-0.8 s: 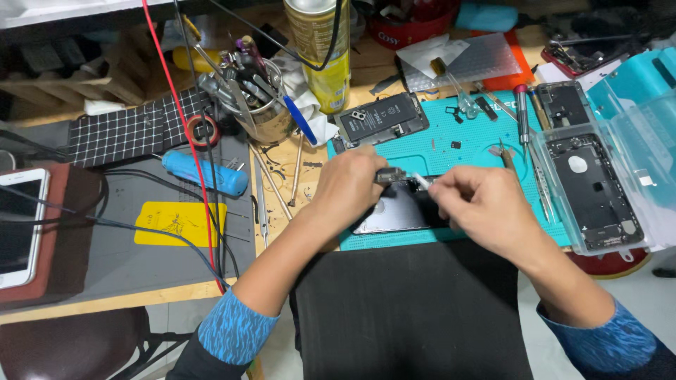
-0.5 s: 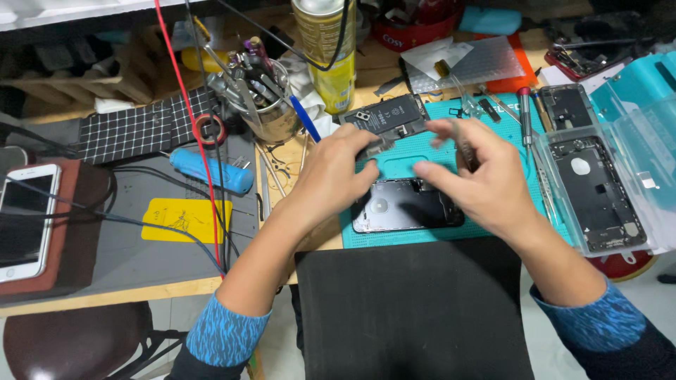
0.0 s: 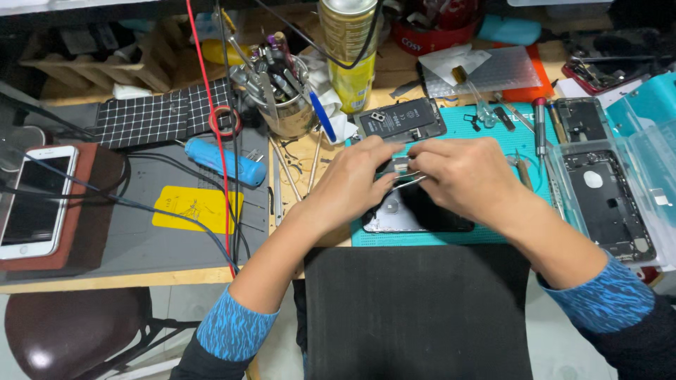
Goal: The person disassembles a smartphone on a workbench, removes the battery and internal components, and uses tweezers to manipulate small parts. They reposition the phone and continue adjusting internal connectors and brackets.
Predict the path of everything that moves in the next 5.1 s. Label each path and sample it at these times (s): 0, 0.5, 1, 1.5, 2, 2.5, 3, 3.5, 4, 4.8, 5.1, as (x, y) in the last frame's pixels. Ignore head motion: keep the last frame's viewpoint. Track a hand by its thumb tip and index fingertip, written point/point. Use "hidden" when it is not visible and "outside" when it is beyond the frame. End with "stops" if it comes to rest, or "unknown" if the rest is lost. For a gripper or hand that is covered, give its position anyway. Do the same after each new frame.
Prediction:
phone logic board: (401, 166) (408, 171) (405, 176) (407, 175) (405, 181) (400, 179) (401, 182) stops
curved metal tweezers: (412, 179) (429, 181) (429, 185) (432, 188) (433, 192) stops
left hand: (396, 177)/(401, 143) (370, 191)/(368, 179) (366, 193)/(366, 184) (365, 192)/(366, 182) (362, 191)/(362, 183) (363, 213)/(361, 205) (364, 216)/(362, 208) (357, 210)/(356, 205) (357, 211)/(356, 203) (360, 208)/(358, 196) (361, 206)/(358, 196)
right hand: (419, 176)/(418, 166) (441, 182)/(444, 172) (435, 186)/(436, 176) (436, 189)/(437, 181) (432, 192)/(433, 185) (427, 190)/(429, 184) (429, 193)/(432, 188) (431, 193)/(431, 185) (430, 197)/(429, 189) (432, 196)/(427, 186) (434, 194)/(427, 184)

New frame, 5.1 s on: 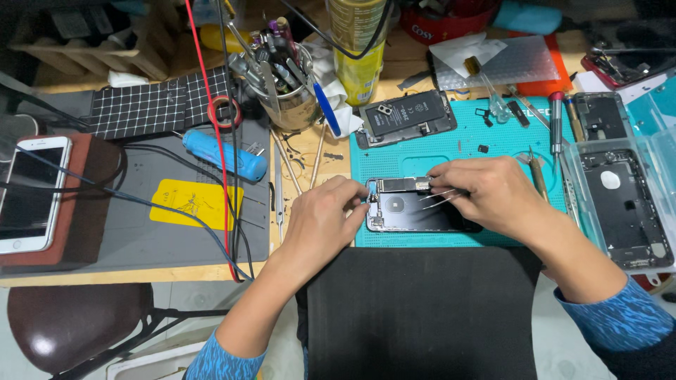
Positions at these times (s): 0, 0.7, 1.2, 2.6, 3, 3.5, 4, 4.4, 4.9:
curved metal tweezers: (440, 197) (441, 197) (443, 199) (439, 198) (425, 192) (388, 195) stops
left hand: (366, 206)/(363, 196) (370, 214)/(368, 207) (372, 218)/(369, 212) (374, 219)/(369, 213) (371, 205)/(374, 191) (364, 202)/(364, 195) (366, 200)/(366, 194) (365, 201)/(365, 191) (368, 208)/(370, 199)
right hand: (443, 194)/(436, 184) (443, 194)/(436, 184) (439, 195)/(437, 185) (439, 196)/(433, 182) (427, 206)/(422, 178) (402, 203)/(397, 190) stops

